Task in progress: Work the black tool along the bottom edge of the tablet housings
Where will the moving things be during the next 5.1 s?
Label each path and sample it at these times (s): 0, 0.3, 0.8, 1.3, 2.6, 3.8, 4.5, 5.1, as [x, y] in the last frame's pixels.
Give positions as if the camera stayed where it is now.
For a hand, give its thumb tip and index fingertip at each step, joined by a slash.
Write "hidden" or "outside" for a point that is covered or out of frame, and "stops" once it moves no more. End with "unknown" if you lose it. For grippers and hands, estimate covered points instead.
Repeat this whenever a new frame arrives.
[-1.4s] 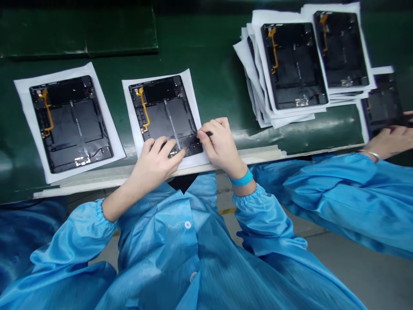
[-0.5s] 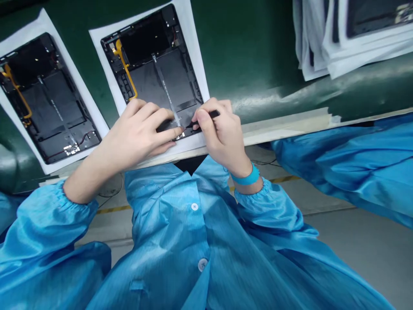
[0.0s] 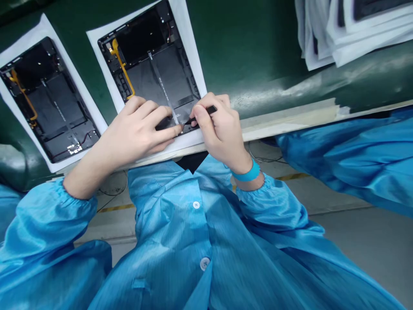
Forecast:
black pointed tool: [201, 116] [201, 116] [199, 116] [200, 116] [214, 99] [212, 101] [208, 104] [205, 105]
left hand: [172, 137]/[180, 130] [172, 138]/[179, 127] [170, 136]/[180, 125] [173, 136]/[176, 129] [190, 114]/[178, 119] unknown
right hand: [197, 108]/[190, 122] [197, 107]/[189, 123] [195, 108]/[188, 122] [195, 108]/[189, 123] [205, 94]/[199, 106] [203, 94]/[197, 109] [197, 99]/[195, 112] [194, 100]/[196, 112]

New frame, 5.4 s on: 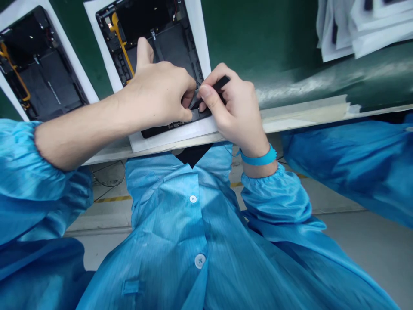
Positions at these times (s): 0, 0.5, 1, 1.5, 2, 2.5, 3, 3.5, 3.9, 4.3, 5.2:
black pointed tool: [210, 92] [207, 96] [211, 89] [223, 82] [222, 82] [218, 85] [218, 86] [218, 85] [214, 89] [214, 90] [230, 77]
left hand: [189, 111]/[177, 111] [174, 130]/[188, 119] [172, 132]/[189, 118] [175, 129]/[188, 116] [185, 121]/[191, 108] [186, 123]/[192, 112] [185, 122]/[193, 112] [184, 120]/[192, 113] [183, 121]/[191, 113] [182, 122]/[194, 113] [199, 91]/[183, 103]
right hand: [200, 86]/[199, 100] [196, 90]/[195, 104] [200, 78]/[201, 97] [218, 68]/[204, 94] [218, 68]/[206, 94] [209, 75]/[200, 98] [210, 75]/[200, 98] [209, 75]/[198, 98] [204, 80]/[196, 101] [207, 80]/[198, 101] [232, 60]/[211, 83]

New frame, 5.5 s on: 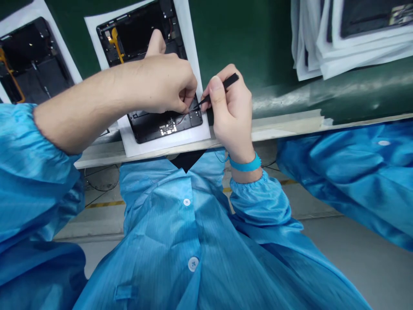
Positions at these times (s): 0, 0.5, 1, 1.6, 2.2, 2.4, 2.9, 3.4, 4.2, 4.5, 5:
black pointed tool: [217, 91] [216, 91] [216, 91] [246, 132] [177, 175] [167, 179] [126, 193] [221, 170] [375, 104] [382, 81] [196, 167]
black tablet housing on white sheet: [152, 69] [152, 69] [152, 69] [157, 79] [149, 99] [107, 96] [21, 106] [26, 89] stops
black tablet housing on white sheet: [378, 15] [378, 15] [378, 15] [378, 15] [378, 15] [378, 15] [378, 15] [378, 15] outside outside [180, 88]
left hand: [186, 106]/[176, 112] [183, 108]/[177, 112] [185, 109]/[177, 112] [158, 55]/[160, 56] [102, 53]/[105, 65] [41, 44]/[46, 57] outside unknown
right hand: [216, 74]/[201, 95] [214, 75]/[201, 97] [213, 74]/[200, 95] [251, 110]/[232, 134] [178, 160]/[166, 156] [163, 164]/[152, 161] [103, 188]/[104, 190] [217, 158]/[193, 168] outside/[362, 74] outside/[379, 44] [200, 150]/[175, 150]

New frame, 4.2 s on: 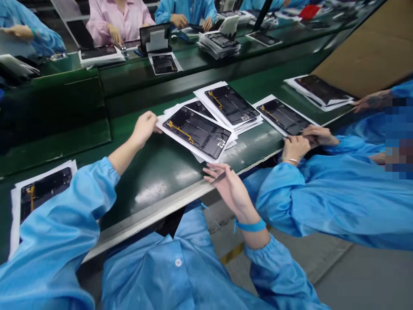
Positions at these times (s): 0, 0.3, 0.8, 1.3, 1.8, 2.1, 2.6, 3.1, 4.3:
black pointed tool: [220, 177] [222, 166] [161, 232] [164, 209] [158, 194] [160, 195] [159, 196] [154, 194] [159, 197]
black tablet housing on white sheet: [197, 132] [198, 137] [145, 184] [129, 189] stops
left hand: [158, 119]/[157, 120] [167, 129]/[166, 131] [122, 166]/[120, 165] [127, 205]/[131, 197] [143, 223]/[151, 216] [145, 224]/[151, 215] [145, 224]/[151, 215] [146, 224]/[153, 215] [147, 219]/[151, 213]
right hand: [225, 165]/[212, 166] [225, 153]/[215, 154] [158, 219]/[147, 223] [154, 208]/[155, 219] [150, 194]/[157, 201] [153, 194]/[160, 201] [151, 195]/[158, 201] [146, 194]/[154, 201] [151, 196]/[155, 204]

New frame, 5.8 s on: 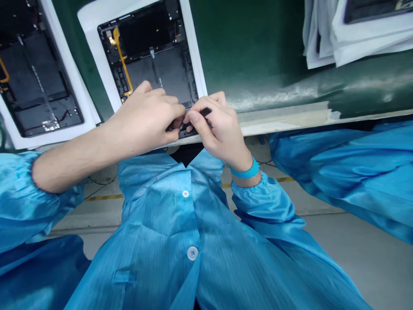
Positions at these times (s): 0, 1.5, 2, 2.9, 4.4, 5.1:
black pointed tool: [197, 119] [194, 119] [203, 111] [196, 120] [196, 125] [197, 122]
left hand: [176, 127]/[172, 132] [170, 132]/[176, 130] [164, 139]/[178, 132] [172, 124]/[167, 131] [177, 124]/[167, 128] [174, 125]/[155, 132]
right hand: [189, 113]/[184, 128] [186, 115]/[185, 125] [196, 105]/[190, 120] [187, 116]/[186, 128] [183, 125]/[186, 131] [187, 121]/[189, 131]

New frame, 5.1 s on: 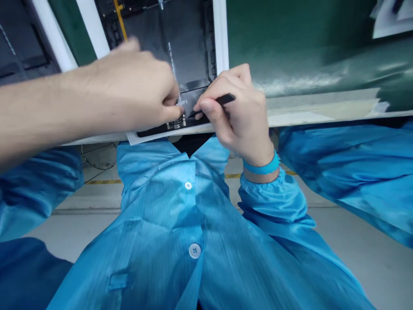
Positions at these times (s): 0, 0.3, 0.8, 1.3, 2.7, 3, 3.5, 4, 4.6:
black pointed tool: [213, 106] [214, 103] [214, 102] [213, 103] [241, 76] [237, 77] [244, 77] [238, 80] [231, 88]
left hand: [181, 109]/[157, 117] [183, 120]/[167, 137] [179, 121]/[165, 133] [181, 120]/[170, 133] [173, 128]/[193, 121] [182, 126]/[202, 112] [186, 125]/[201, 109] [187, 125]/[198, 107] [186, 126]/[195, 110]
right hand: [200, 104]/[200, 117] [201, 100]/[200, 116] [203, 99]/[201, 116] [203, 101]/[197, 112] [235, 65]/[211, 89] [234, 59]/[217, 92] [245, 60]/[216, 93] [234, 68]/[213, 98] [224, 82]/[203, 100]

